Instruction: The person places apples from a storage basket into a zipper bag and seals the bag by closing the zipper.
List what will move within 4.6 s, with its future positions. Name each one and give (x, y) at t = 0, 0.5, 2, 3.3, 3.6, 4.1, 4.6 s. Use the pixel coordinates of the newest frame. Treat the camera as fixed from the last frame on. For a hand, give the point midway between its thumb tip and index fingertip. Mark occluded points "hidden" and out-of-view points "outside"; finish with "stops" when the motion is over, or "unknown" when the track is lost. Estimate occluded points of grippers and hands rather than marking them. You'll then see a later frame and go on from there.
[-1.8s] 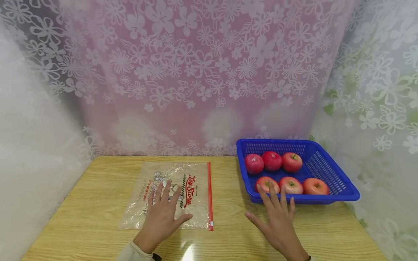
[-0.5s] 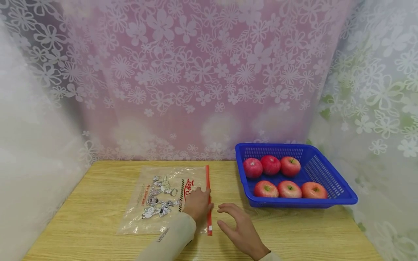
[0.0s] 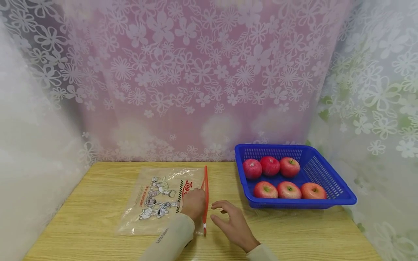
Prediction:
clear zipper bag with red zip: (168, 201) (164, 199) (164, 200) (160, 204) stops
left hand: (207, 198) (197, 193) (180, 178) (182, 179) stops
right hand: (215, 211) (214, 201) (206, 188) (203, 186) (205, 184) (207, 182) (212, 181)

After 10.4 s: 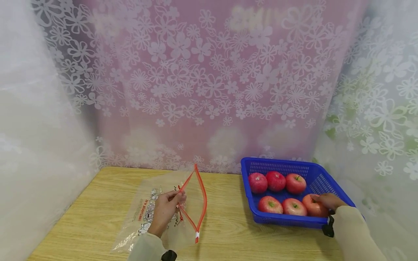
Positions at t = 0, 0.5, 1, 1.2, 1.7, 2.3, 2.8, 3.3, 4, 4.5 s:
orange-red apple: hidden hidden (316, 198) (315, 198) (308, 195) (296, 194) (280, 196) (263, 196) (242, 195) (219, 193)

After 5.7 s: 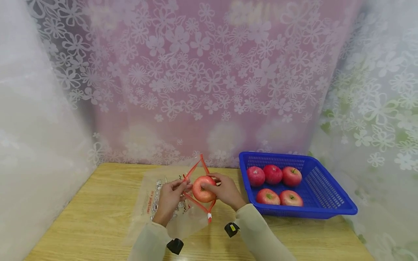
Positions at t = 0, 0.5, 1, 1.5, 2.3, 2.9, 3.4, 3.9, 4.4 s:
orange-red apple: (204, 189) (201, 193) (193, 205) stops
right hand: (208, 179) (208, 180) (217, 176) (235, 173) (257, 172) (265, 172) (272, 176) (279, 176) (285, 178)

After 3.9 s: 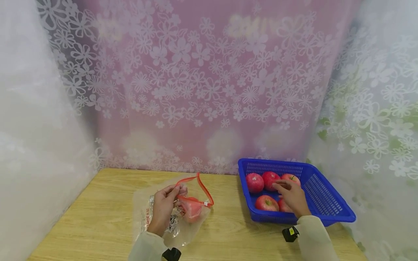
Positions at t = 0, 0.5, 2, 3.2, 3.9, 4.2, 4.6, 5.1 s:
pale pink-red apple: (287, 206) (287, 206) (287, 206) (284, 204) (284, 202) (284, 199) (285, 195) (286, 191)
right hand: (278, 182) (284, 183) (290, 197) (284, 199) (287, 195) (289, 188) (291, 183) (293, 179)

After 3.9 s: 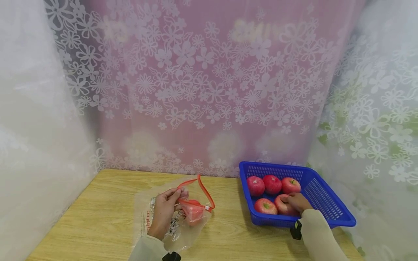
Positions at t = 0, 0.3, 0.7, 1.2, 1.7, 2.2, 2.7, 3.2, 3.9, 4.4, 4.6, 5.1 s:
pale pink-red apple: (285, 205) (286, 202) (286, 198) (288, 194) (287, 193) (285, 191) (283, 189) (279, 187) (263, 184) (242, 180) (234, 181) (218, 186)
right hand: (288, 198) (290, 192) (292, 187) (294, 183) (293, 181) (291, 180) (288, 179) (285, 176) (268, 173) (245, 169) (238, 170) (221, 175)

